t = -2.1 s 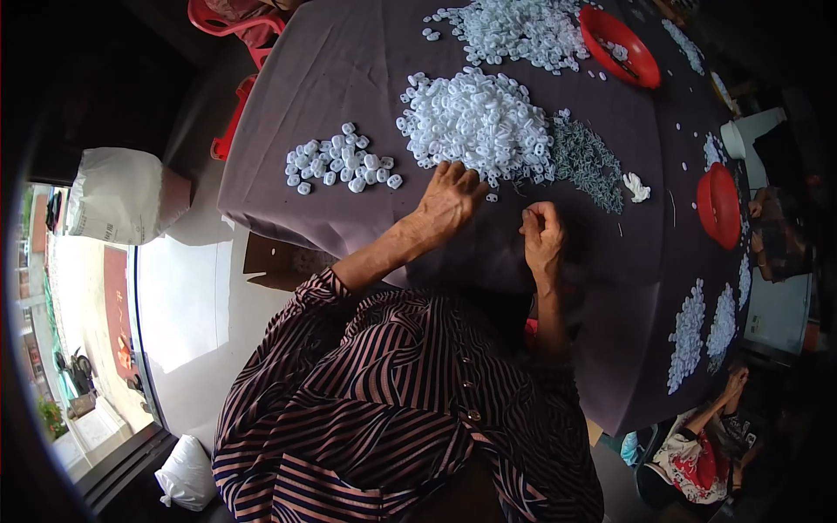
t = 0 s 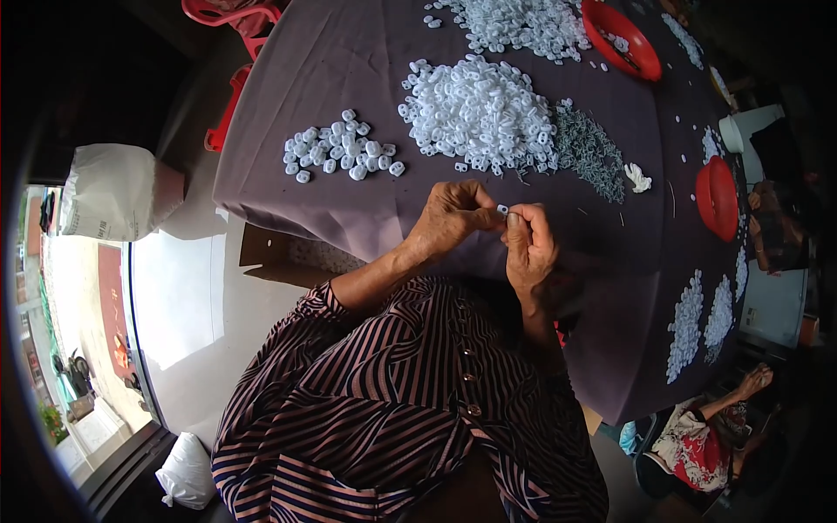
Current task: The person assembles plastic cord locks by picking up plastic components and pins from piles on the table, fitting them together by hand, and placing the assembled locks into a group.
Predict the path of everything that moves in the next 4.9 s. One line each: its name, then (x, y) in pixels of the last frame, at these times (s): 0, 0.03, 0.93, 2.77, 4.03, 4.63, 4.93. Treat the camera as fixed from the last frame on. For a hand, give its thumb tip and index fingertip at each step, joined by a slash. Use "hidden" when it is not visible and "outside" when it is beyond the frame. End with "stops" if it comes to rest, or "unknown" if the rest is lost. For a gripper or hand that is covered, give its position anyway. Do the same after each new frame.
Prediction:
white plastic cord lock piece: (502, 209) (501, 209) hidden (476, 156) (424, 148) (396, 174) (428, 194)
small grey pin: hidden hidden hidden (483, 156) (431, 148) (403, 173) (434, 192)
white plastic cord lock piece: hidden hidden hidden hidden hidden (479, 141) (460, 191)
left hand: (508, 219)/(503, 221) (506, 220)/(501, 222) (490, 236)/(486, 229) (483, 173)/(483, 170) (432, 159)/(436, 159) (402, 185)/(407, 185) (433, 204)/(436, 205)
right hand: (525, 229)/(520, 226) (522, 230)/(518, 227) (502, 226)/(502, 230) (567, 149)/(565, 151) (532, 105)/(538, 102) (489, 151)/(490, 147) (476, 204)/(478, 195)

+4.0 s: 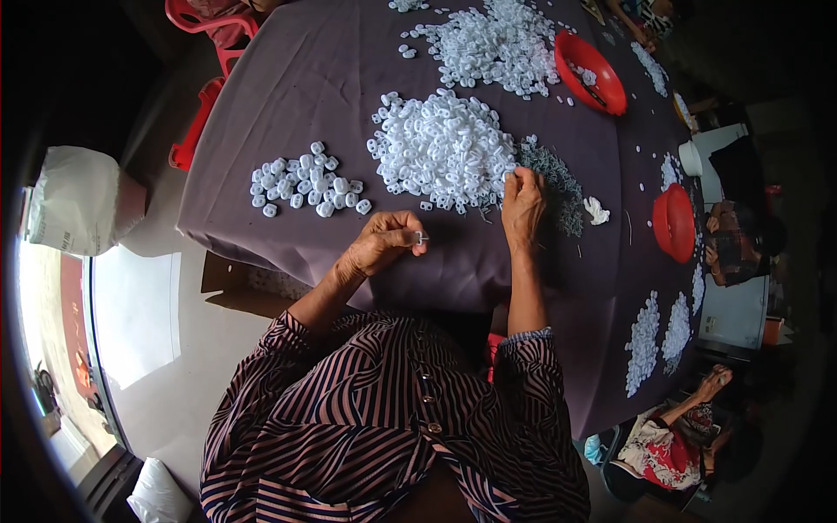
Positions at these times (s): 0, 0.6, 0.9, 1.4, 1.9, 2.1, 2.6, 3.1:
white plastic cord lock piece: (418, 238) (390, 262) (423, 289) (465, 308) (464, 300) (457, 304) (434, 292) hidden
small grey pin: (425, 238) (397, 262) (429, 287) (473, 308) (472, 300) (464, 303) (441, 288) hidden
white plastic cord lock piece: hidden (471, 232) (453, 286) (485, 306) (482, 298) (478, 298) (463, 273) (492, 277)
left hand: (426, 250)/(429, 250) (396, 274)/(401, 273) (428, 299)/(430, 298) (470, 321)/(471, 319) (469, 313)/(467, 309) (461, 313)/(462, 309) (438, 301)/(437, 302) (482, 317)/(482, 320)
right hand: (521, 187)/(526, 184) (481, 244)/(481, 238) (469, 301)/(470, 290) (500, 320)/(501, 315) (496, 314)/(499, 304) (492, 315)/(494, 302) (477, 284)/(483, 278) (486, 329)/(494, 316)

